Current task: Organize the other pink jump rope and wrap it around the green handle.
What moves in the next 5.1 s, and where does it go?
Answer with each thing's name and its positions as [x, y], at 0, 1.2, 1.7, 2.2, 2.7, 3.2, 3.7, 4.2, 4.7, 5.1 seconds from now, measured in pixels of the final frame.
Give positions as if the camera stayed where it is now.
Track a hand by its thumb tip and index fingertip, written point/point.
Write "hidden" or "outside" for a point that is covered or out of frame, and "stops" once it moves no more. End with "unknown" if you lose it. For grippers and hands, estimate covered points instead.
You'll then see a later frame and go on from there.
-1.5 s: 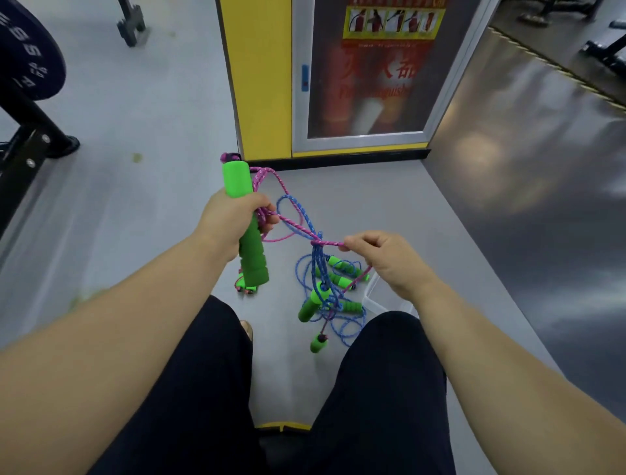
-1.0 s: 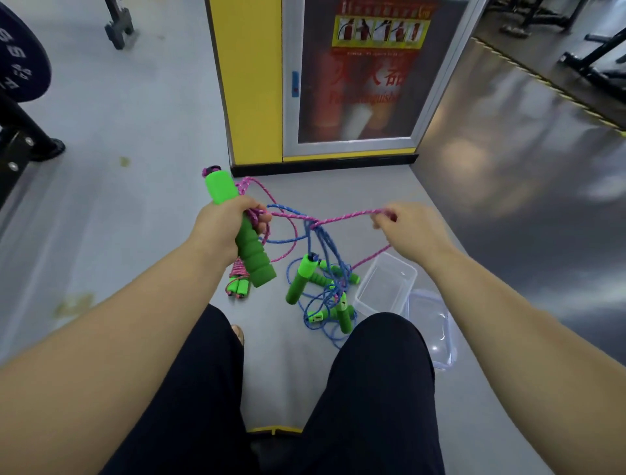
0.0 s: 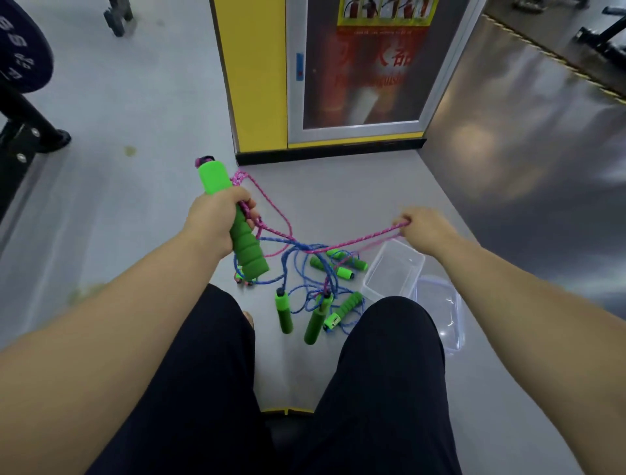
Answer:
pink jump rope with green handles: [256, 223] [253, 248] [293, 243] [295, 220] [267, 218] [262, 228] [281, 226] [295, 204] [288, 213] [281, 212]
blue jump rope with green handles: [305, 279] [306, 305] [306, 305] [306, 305] [306, 305] [329, 290] [308, 300] stops
left hand: [248, 198]/[246, 198] [260, 234]/[261, 236] [310, 234]/[310, 231] [313, 201]/[311, 203] [281, 207]/[276, 209] [273, 214]/[268, 214] [297, 204]/[291, 211] [306, 166]/[304, 170] [303, 190]/[299, 193] [287, 178]/[284, 181]
right hand: [404, 227]/[397, 230] [353, 257]/[366, 266] [327, 193]/[322, 197] [332, 245]/[330, 235] [330, 238]/[329, 249] [369, 229]/[368, 237] [382, 203]/[373, 229] [304, 250]/[323, 240] [318, 248]/[336, 269] [324, 269]/[322, 267]

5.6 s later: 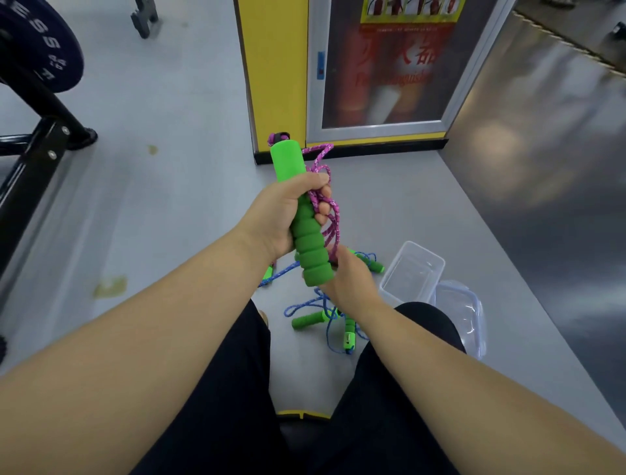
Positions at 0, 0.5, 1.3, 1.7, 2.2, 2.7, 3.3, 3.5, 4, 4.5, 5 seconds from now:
pink jump rope with green handles: [311, 214] [247, 254] [302, 218] [277, 234] [273, 254] [278, 244] [272, 255] [279, 257] [287, 261] [288, 270] [321, 267]
blue jump rope with green handles: [323, 306] [355, 258] [350, 303] [338, 304] [344, 301] [340, 307] [336, 293] [334, 297] [336, 305] [342, 302] [359, 300]
left hand: [329, 181]/[324, 184] [241, 226]/[236, 226] [313, 184]/[312, 190] [281, 197]/[281, 199] [277, 232]/[280, 233] [284, 213]/[287, 214] [268, 231]/[269, 232] [280, 233]/[281, 235] [286, 241]/[285, 236] [292, 250]/[293, 247] [364, 273]/[360, 255]
right hand: [307, 269]/[318, 261] [390, 211]/[386, 218] [336, 277]/[346, 260] [320, 236]/[316, 255] [350, 203]/[363, 221] [337, 264]/[345, 280] [349, 209]/[354, 237] [346, 219]/[361, 245] [349, 219]/[372, 243] [370, 206]/[375, 234] [380, 198]/[368, 226]

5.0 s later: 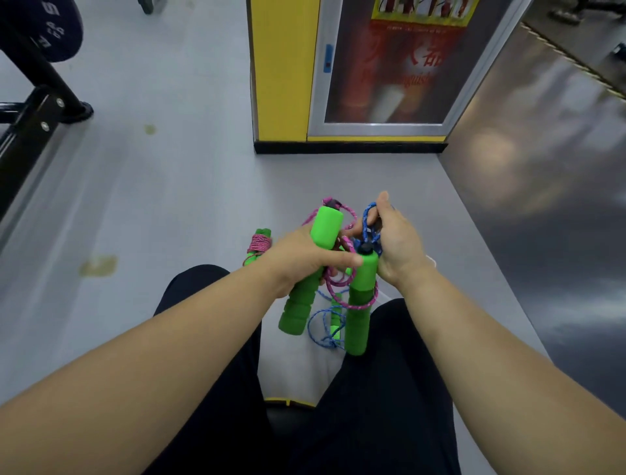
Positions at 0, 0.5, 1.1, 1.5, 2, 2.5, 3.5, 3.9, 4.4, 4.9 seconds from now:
pink jump rope with green handles: [319, 257] [265, 279] [264, 238] [299, 230] [311, 237] [290, 252] [325, 216] [299, 277] [251, 203] [273, 155]
blue jump rope with green handles: [358, 289] [376, 266] [344, 296] [334, 317] stops
left hand: [361, 266]/[358, 248] [278, 261]/[272, 253] [286, 219]/[284, 220] [320, 206]/[319, 209] [340, 195]/[328, 194] [278, 213]/[268, 222] [332, 166]/[335, 179] [319, 281]/[328, 272] [256, 209]/[256, 204] [269, 164]/[265, 164]
right hand: [381, 194]/[368, 220] [466, 216]/[445, 210] [342, 236]/[349, 240] [335, 255]/[334, 250] [291, 317]/[295, 280] [348, 256]/[344, 269] [347, 163]/[325, 180] [353, 197]/[313, 229] [405, 269]/[412, 270] [414, 44]/[403, 37]

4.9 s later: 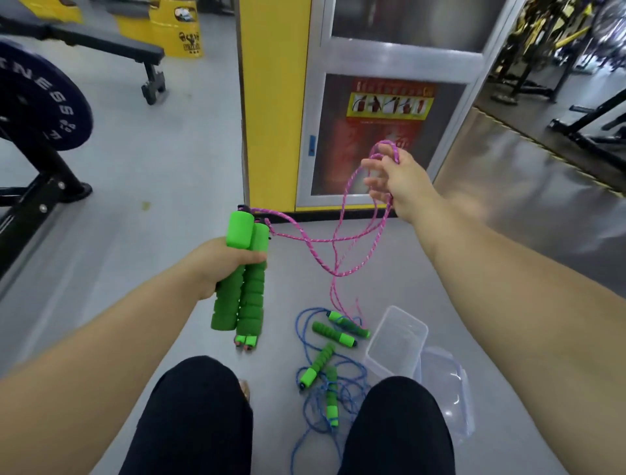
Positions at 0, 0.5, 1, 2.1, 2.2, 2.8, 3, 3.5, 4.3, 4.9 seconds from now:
pink jump rope with green handles: [269, 250] [270, 339] [277, 361] [303, 363] [305, 363] [312, 361] [310, 368] [319, 354] [302, 290] [285, 278]
left hand: [266, 260]/[261, 258] [294, 340]/[295, 337] [290, 365]/[303, 359] [326, 364]/[323, 361] [324, 357]/[321, 364] [333, 359]/[337, 364] [333, 361]/[337, 370] [335, 396]/[333, 382] [293, 317]/[282, 318] [283, 302]/[283, 304]
right hand: [384, 159]/[375, 153] [307, 321]/[314, 276] [314, 328]/[313, 337] [310, 313]/[312, 308] [311, 311]/[314, 306] [316, 280]/[321, 295] [304, 308]/[311, 302] [319, 288]/[327, 290] [303, 321]/[309, 317] [326, 328]/[320, 320]

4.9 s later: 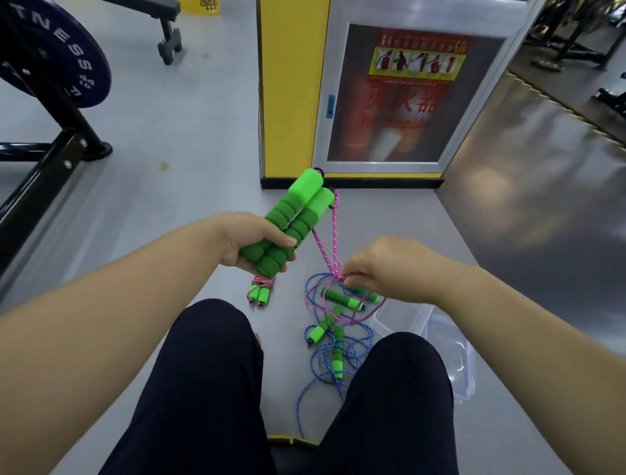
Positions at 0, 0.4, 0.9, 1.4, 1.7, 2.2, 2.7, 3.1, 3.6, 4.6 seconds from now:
pink jump rope with green handles: [297, 223] [316, 250] [341, 288] [359, 264] [326, 229] [324, 214] [358, 274] [381, 264] [329, 223] [362, 278]
left hand: [294, 247]/[294, 250] [292, 256]/[292, 256] [307, 283]/[324, 272] [332, 296]/[362, 257] [318, 265]/[328, 240] [320, 245]/[323, 225] [317, 243]/[342, 239] [348, 281]/[376, 232] [327, 249]/[321, 235] [336, 260]/[371, 223]
right hand: [335, 272]/[330, 266] [315, 260]/[319, 258] [351, 257]/[342, 253] [358, 289]/[356, 300] [342, 286]/[336, 276] [334, 259]/[325, 273] [355, 234]/[350, 224] [358, 250]/[372, 261] [342, 280]/[336, 296] [361, 247]/[372, 263]

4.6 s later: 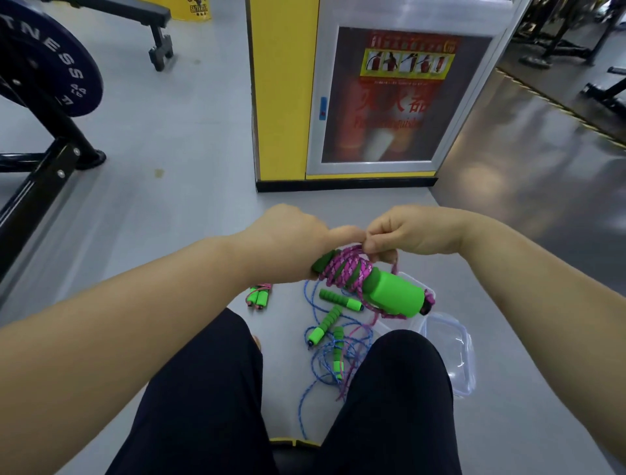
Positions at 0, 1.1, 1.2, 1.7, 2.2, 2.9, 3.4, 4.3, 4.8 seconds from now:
pink jump rope with green handles: [358, 277] [345, 222] [342, 218] [340, 213] [330, 238] [379, 285] [310, 258] [331, 215] [336, 252]
left hand: [332, 260]/[365, 223] [336, 277]/[341, 238] [334, 270]/[327, 236] [321, 239]/[318, 219] [287, 226]/[318, 210] [340, 281]/[370, 251] [273, 248]/[299, 235] [306, 239]/[312, 218] [310, 254]/[328, 231]
right hand: [356, 246]/[368, 262] [343, 237]/[339, 260] [342, 230]/[338, 253] [343, 271]/[326, 274] [344, 217]/[352, 251] [355, 276]/[347, 285] [365, 254]/[354, 256] [310, 263]/[300, 279] [330, 236]/[339, 237]

